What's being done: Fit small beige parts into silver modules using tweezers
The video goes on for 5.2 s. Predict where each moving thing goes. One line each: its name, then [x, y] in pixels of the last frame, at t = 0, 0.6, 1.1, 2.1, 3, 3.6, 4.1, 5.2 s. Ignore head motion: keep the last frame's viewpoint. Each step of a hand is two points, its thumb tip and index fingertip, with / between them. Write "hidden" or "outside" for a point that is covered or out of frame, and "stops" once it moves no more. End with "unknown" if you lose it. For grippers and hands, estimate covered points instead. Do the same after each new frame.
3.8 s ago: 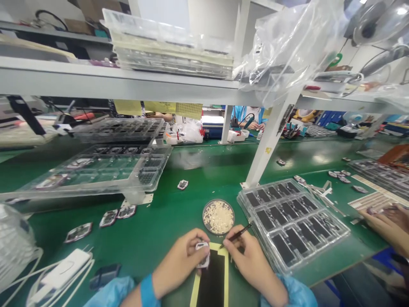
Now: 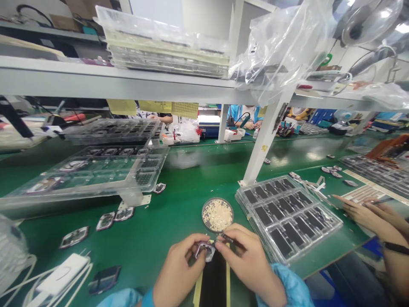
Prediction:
silver module with purple rim: [204, 251] [202, 253] [204, 252] [203, 252] [208, 246] [206, 242] [207, 242] [207, 245]
black tweezers: [229, 241] [218, 249] [232, 235] [238, 251] [229, 240] [243, 233] [231, 250] [222, 239]
small dark circuit board: [220, 240] [209, 252] [219, 238] [217, 263] [210, 247] [208, 242] [209, 242] hidden
left hand: [206, 250]/[210, 241] [204, 251]/[210, 242] [207, 251]/[210, 241] [210, 242]/[209, 243] [210, 253]/[213, 234] [209, 241]/[211, 230] [207, 238]/[211, 230] [212, 249]/[214, 236]
right hand: [220, 243]/[218, 244] [214, 249]/[209, 248] [222, 237]/[221, 234] [222, 260]/[226, 264] [214, 243]/[223, 260] [235, 230]/[229, 246] [225, 253]/[222, 251] [207, 244]/[210, 244]

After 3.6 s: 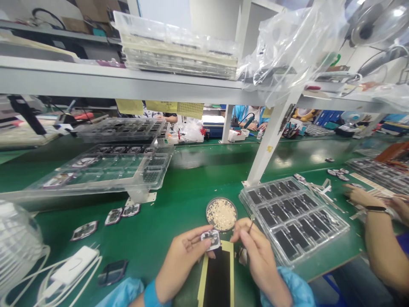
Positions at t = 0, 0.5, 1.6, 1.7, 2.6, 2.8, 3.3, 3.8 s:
black tweezers: [248, 232] [236, 248] [226, 238] [229, 236] [230, 236] [227, 241] hidden hidden
left hand: [214, 239]/[215, 228] [212, 236]/[215, 229] [217, 247]/[219, 234] [216, 246]/[218, 235] [214, 243]/[218, 240] [214, 242]/[217, 240] [211, 240]/[214, 237] [212, 240]/[215, 237]
right hand: [240, 229]/[233, 245] [230, 251]/[228, 249] [212, 242]/[214, 242] [213, 241]/[216, 244] [220, 236]/[217, 239] [216, 241]/[215, 243] [220, 237]/[218, 242] [214, 240]/[212, 240]

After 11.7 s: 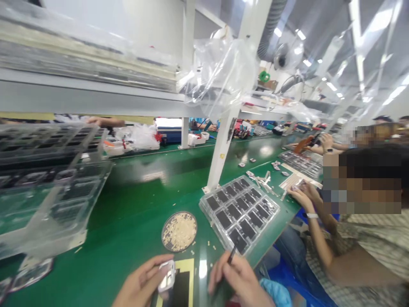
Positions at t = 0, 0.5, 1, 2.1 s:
black tweezers: [229, 260] [276, 202] [264, 217] [191, 262]
silver module with purple rim: [167, 276] [167, 281] [168, 286] [175, 269]
small dark circuit board: hidden hidden [255, 224] [178, 268]
right hand: [225, 265]/[217, 280] [272, 205]/[273, 205] [258, 222]/[261, 220] [179, 272]/[189, 282]

